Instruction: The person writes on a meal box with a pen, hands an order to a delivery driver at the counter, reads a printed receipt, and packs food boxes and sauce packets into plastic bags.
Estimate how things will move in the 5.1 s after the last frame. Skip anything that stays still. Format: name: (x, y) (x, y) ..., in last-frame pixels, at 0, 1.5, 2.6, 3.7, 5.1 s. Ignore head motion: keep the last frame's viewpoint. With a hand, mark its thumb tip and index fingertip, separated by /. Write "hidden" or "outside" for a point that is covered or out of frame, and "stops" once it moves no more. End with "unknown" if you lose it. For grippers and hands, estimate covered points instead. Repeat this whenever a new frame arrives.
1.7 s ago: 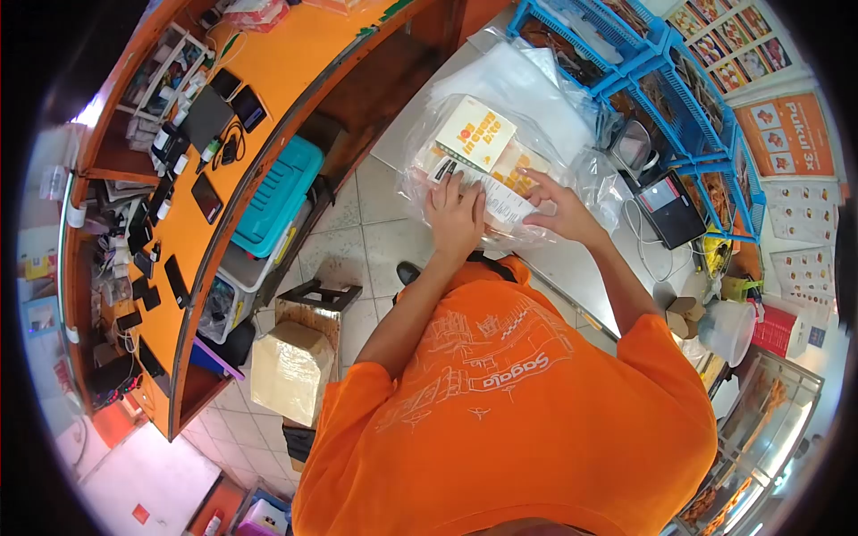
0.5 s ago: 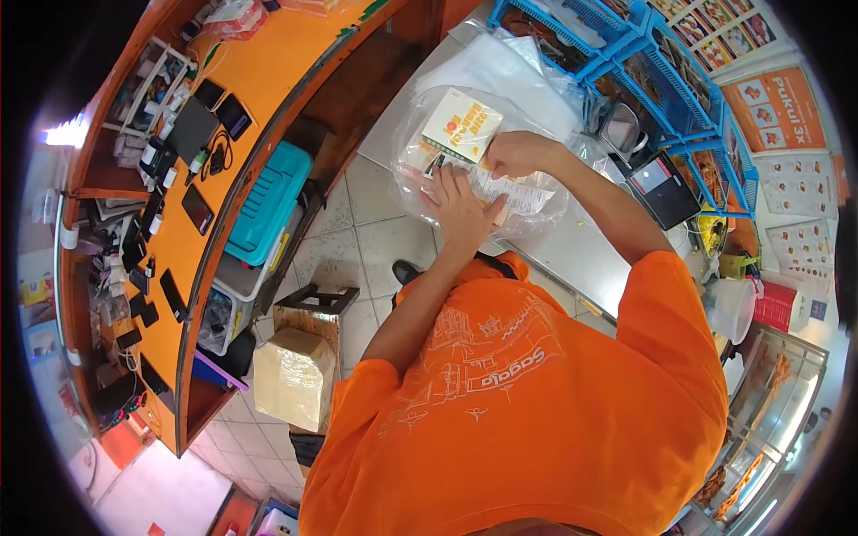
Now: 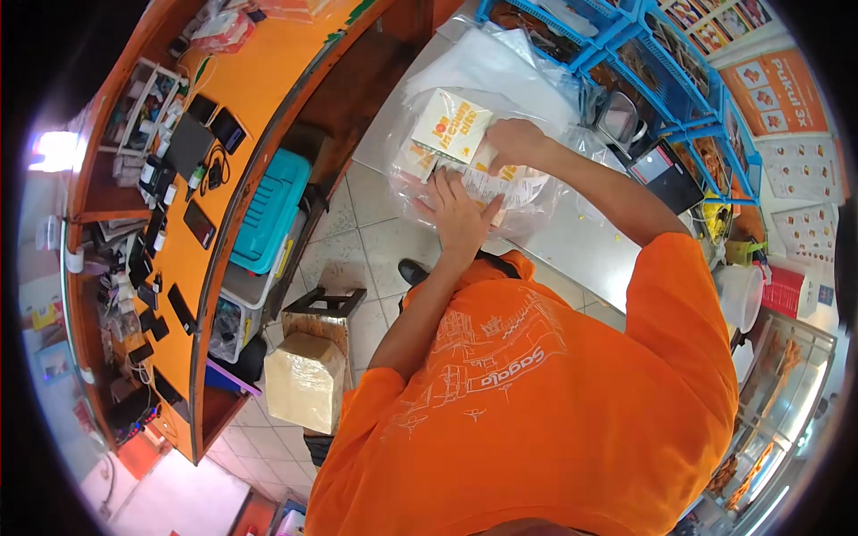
clear plastic bag with food boxes: (472, 166) (485, 165) (463, 161) (471, 160) (501, 166)
printed paper receipt: (504, 188) (485, 185) (452, 205) (451, 204) (454, 179)
left hand: (499, 200)/(456, 174) (456, 173)/(457, 159) (420, 190)/(388, 169) (406, 193)/(400, 163) (547, 209)/(543, 204)
right hand: (497, 175)/(493, 152) (621, 159)/(619, 166) (410, 169)/(405, 162) (411, 168)/(429, 163) (614, 230)/(613, 223)

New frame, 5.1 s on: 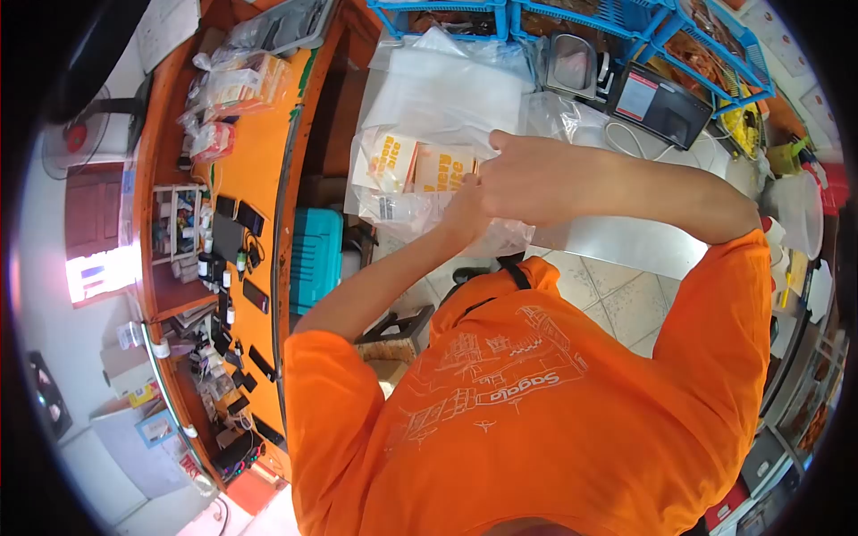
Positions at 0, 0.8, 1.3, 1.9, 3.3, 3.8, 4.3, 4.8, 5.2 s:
clear plastic bag with food boxes: (429, 188) (413, 177) (376, 191) (385, 181) (392, 155) stops
printed paper receipt: (409, 209) (456, 206) (384, 211) (384, 211) hidden hidden hidden hidden hidden
small white and yellow meal box: (386, 161) (386, 161) (383, 151) (387, 170) (386, 130) stops
bunch of clear plastic gloves: hidden hidden hidden hidden hidden (413, 54) (414, 53) (415, 32) (428, 57)
left hand: (502, 205)/(500, 199) (447, 234)/(450, 210) (264, 206)/(266, 206) (269, 191)/(269, 191) (341, 20)/(352, 19) (416, 59)/(422, 61) (413, 48)/(416, 51) (408, 24)/(424, 30) (422, 51)/(429, 51)
right hand: (524, 223)/(520, 214) (486, 197)/(472, 183) (354, 186)/(351, 175) (377, 194)/(361, 158) outside (429, 3)/outside outside (432, 15)/(436, 14) outside

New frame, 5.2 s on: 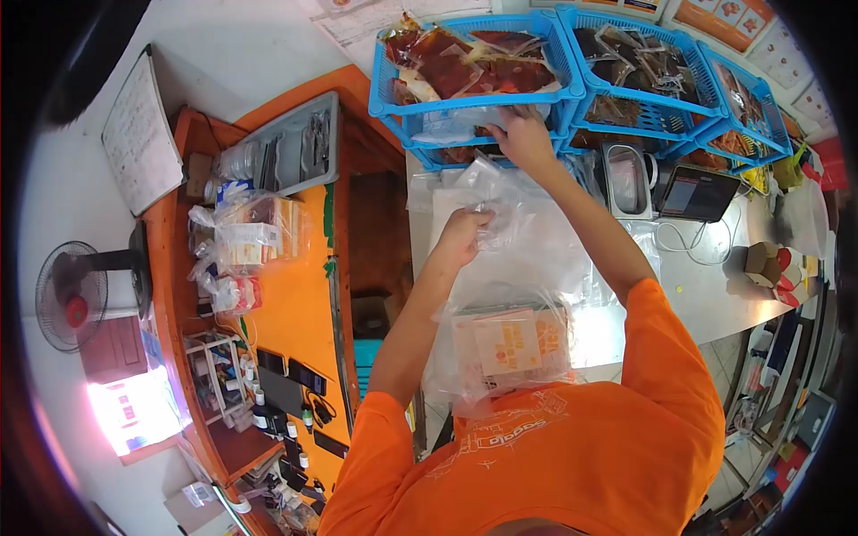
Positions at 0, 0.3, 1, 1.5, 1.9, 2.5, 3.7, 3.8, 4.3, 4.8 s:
clear plastic bag with food boxes: (500, 351) (500, 351) (500, 351) (500, 351) (500, 351) (500, 351) (500, 351) (500, 351) (481, 383) (480, 391)
bunch of clear plastic gloves: (499, 218) (495, 221) (501, 223) (498, 224) (501, 222) (491, 222) (557, 365) (552, 358) hidden hidden
left hand: (493, 213)/(495, 208) (487, 213)/(491, 208) (490, 217)/(492, 214) (489, 217)/(490, 212) (489, 215)/(491, 211) (476, 219)/(478, 215) (477, 451)/(438, 427) (464, 432)/(434, 415) (387, 432)/(366, 408) (381, 442)/(363, 415)
right hand: (493, 124)/(500, 119) (496, 125)/(499, 120) (490, 158)/(495, 153) (488, 129)/(496, 118) (485, 117)/(487, 108) (491, 134)/(487, 123) (556, 381)/(555, 359) (549, 373)/(543, 360) (434, 381)/(423, 372) (454, 382)/(445, 356)

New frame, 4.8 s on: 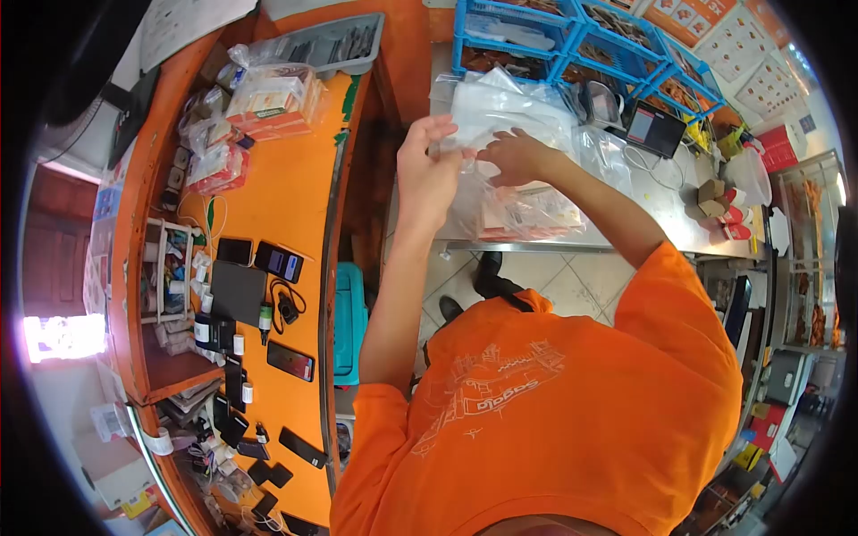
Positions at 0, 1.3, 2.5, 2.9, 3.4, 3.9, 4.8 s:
clear plastic bag with food boxes: (516, 198) (534, 194) (530, 191) (544, 181) (562, 179) (567, 180) (564, 172)
left hand: (462, 155)/(452, 117) (573, 159)/(553, 98) (453, 156)/(448, 146) (504, 188)/(473, 144) (537, 180)/(526, 154) (530, 193)/(531, 137) (544, 231)/(528, 173)
right hand: (494, 182)/(485, 159) (531, 176)/(516, 165) (605, 178)/(595, 168) (588, 183)/(580, 162) (541, 199)/(534, 139) (524, 167)/(510, 155) (565, 147)/(548, 133)

